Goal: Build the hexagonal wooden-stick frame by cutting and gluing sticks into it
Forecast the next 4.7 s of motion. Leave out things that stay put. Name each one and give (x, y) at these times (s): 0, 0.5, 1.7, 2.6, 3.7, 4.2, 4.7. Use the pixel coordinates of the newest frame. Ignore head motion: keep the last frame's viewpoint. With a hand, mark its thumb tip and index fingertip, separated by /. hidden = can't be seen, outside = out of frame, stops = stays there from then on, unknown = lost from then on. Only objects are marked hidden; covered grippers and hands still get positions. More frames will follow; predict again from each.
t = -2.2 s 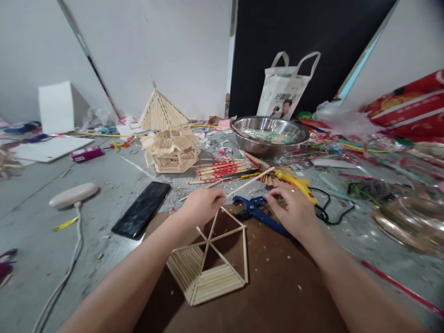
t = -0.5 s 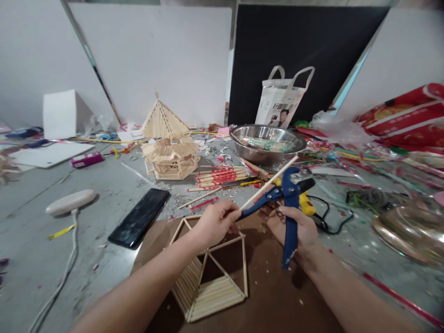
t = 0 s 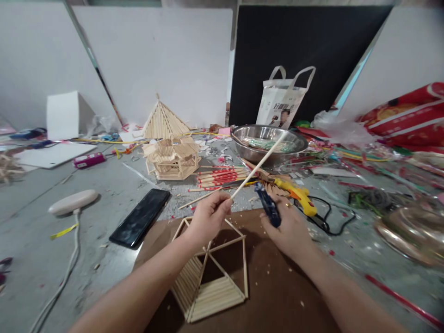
blue cutter: (269, 205) (257, 211) (251, 216) (251, 217) (239, 206) (227, 199) (233, 195)
long wooden stick: (257, 167) (279, 183) (278, 190) (281, 191) (250, 176) (229, 175) (203, 190)
left hand: (232, 201)/(231, 208) (238, 210)/(238, 215) (237, 217)/(236, 226) (236, 216)/(237, 225) (229, 206)/(226, 218) (217, 199)/(217, 208) (216, 196)/(214, 206)
right hand: (265, 215)/(265, 195) (261, 224)/(253, 202) (255, 226)/(251, 205) (257, 229)/(253, 212) (247, 219)/(247, 213) (234, 212)/(233, 212) (233, 205)/(238, 202)

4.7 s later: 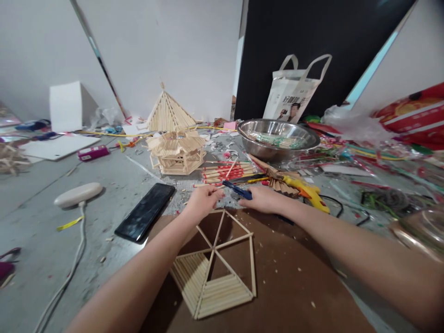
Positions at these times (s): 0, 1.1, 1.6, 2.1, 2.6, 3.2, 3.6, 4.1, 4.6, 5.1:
blue cutter: (240, 191) (256, 199) (256, 199) (256, 199) (256, 199) (256, 199) (256, 199) (257, 199) (264, 188) (277, 187)
short wooden stick piece: (220, 188) (229, 223) (229, 239) (229, 242) (229, 241) (242, 217) (248, 216) (238, 206) (236, 196) (242, 204)
hexagonal wooden-stick frame: (214, 253) (220, 231) stops
left hand: (224, 193)/(221, 202) (226, 226)/(227, 228) (231, 240)/(230, 240) (230, 242)/(228, 242) (230, 242)/(228, 242) (237, 222)/(234, 225) (244, 215)/(241, 217) (239, 209)/(238, 216) (237, 199)/(237, 204) (244, 205)/(244, 213)
right hand: (240, 202)/(245, 199) (240, 201)/(243, 200) (249, 221)/(250, 223) (249, 223)/(250, 224) unknown

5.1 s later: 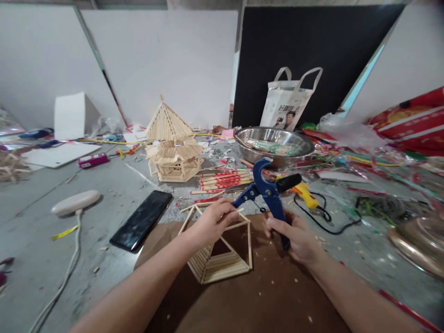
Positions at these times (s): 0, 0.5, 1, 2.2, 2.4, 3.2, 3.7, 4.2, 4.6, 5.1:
blue cutter: (271, 194) (278, 199) (261, 210) (254, 216) (254, 217) (262, 202) (260, 204) stops
short wooden stick piece: (236, 212) (256, 232) (234, 203) (232, 209) (232, 209) (230, 234) (223, 250) stops
left hand: (238, 213)/(239, 221) (256, 234)/(256, 243) (234, 208)/(232, 216) (233, 213)/(237, 218) (234, 212)/(235, 220) (228, 233)/(225, 234) (224, 248)/(223, 250) stops
right hand: (268, 220)/(267, 218) (273, 224)/(261, 203) (261, 224)/(261, 201) (264, 233)/(256, 210) (262, 233)/(255, 212) (266, 214)/(268, 196) (264, 216)/(265, 197) stops

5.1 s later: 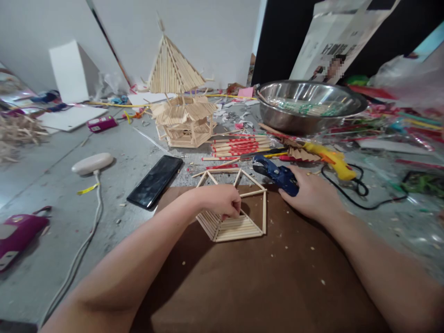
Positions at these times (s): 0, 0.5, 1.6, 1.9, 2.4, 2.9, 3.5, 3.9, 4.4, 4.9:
blue cutter: (280, 175) (280, 175) (280, 175) (280, 175) (288, 173) (311, 226) stops
yellow glue gun: (330, 158) (330, 158) (330, 158) (330, 158) (330, 158) (327, 156) (354, 141) (309, 180) (289, 201) (288, 202)
short wooden stick piece: (234, 216) (234, 217) (233, 219) (233, 219) (233, 221) (239, 213) (234, 180) (233, 173) (235, 166) (236, 166)
left hand: (236, 216)/(235, 218) (236, 217)/(236, 220) (238, 219)/(236, 220) (237, 218)/(236, 220) (237, 221)/(236, 220) (239, 214)/(237, 216) (238, 185)/(234, 189) (237, 169)/(233, 175) (236, 162)/(233, 167) (238, 163)/(235, 168)
right hand: (282, 187)/(287, 168) (282, 188)/(287, 167) (281, 188)/(287, 167) (281, 188)/(287, 167) (282, 185)/(299, 170) (332, 163)/(341, 162) (335, 164)/(335, 161) (291, 197)/(282, 191) (273, 205)/(274, 198) (275, 205)/(275, 200)

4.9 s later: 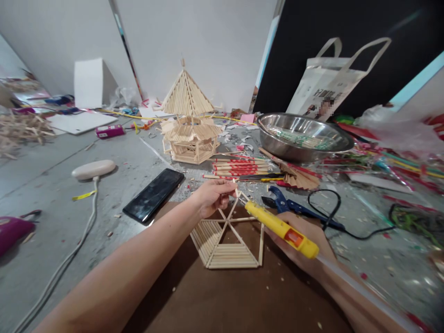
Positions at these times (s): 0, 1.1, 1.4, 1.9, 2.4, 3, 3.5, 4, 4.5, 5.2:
yellow glue gun: (284, 229) (288, 222) (299, 208) (295, 207) (295, 208) (292, 209) (336, 184) (326, 188) (320, 187) (319, 187)
short wooden stick piece: (236, 189) (237, 190) (240, 201) (241, 204) (241, 204) (240, 201) (240, 205) (237, 231) (229, 239) (230, 240)
left hand: (238, 185)/(235, 190) (239, 187)/(236, 192) (245, 198)/(240, 204) (244, 203)/(241, 208) (245, 204)/(240, 209) (242, 200)/(239, 204) (245, 204)/(239, 208) (241, 229)/(238, 231) (234, 237)/(231, 236) (236, 240)/(231, 239)
right hand: (271, 232)/(271, 226) (273, 228)/(276, 223) (283, 216)/(285, 224) (282, 217)/(286, 226) (282, 218)/(288, 228) (281, 218)/(289, 230) (326, 191)/(327, 193) (318, 195)/(329, 201) (315, 196)/(329, 202) (313, 198)/(329, 203)

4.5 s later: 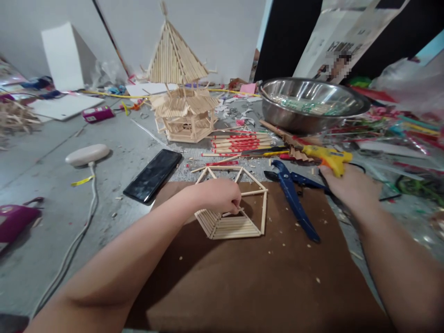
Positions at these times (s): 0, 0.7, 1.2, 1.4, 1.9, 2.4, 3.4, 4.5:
yellow glue gun: (328, 156) (327, 156) (327, 157) (327, 157) (327, 157) (326, 157) (326, 157) (294, 202)
right hand: (322, 166)/(336, 172) (320, 168)/(336, 172) (318, 168)/(336, 173) (318, 168)/(334, 172) (318, 168)/(335, 172) (317, 168)/(335, 173) (319, 168)/(334, 171) (296, 224)/(285, 214)

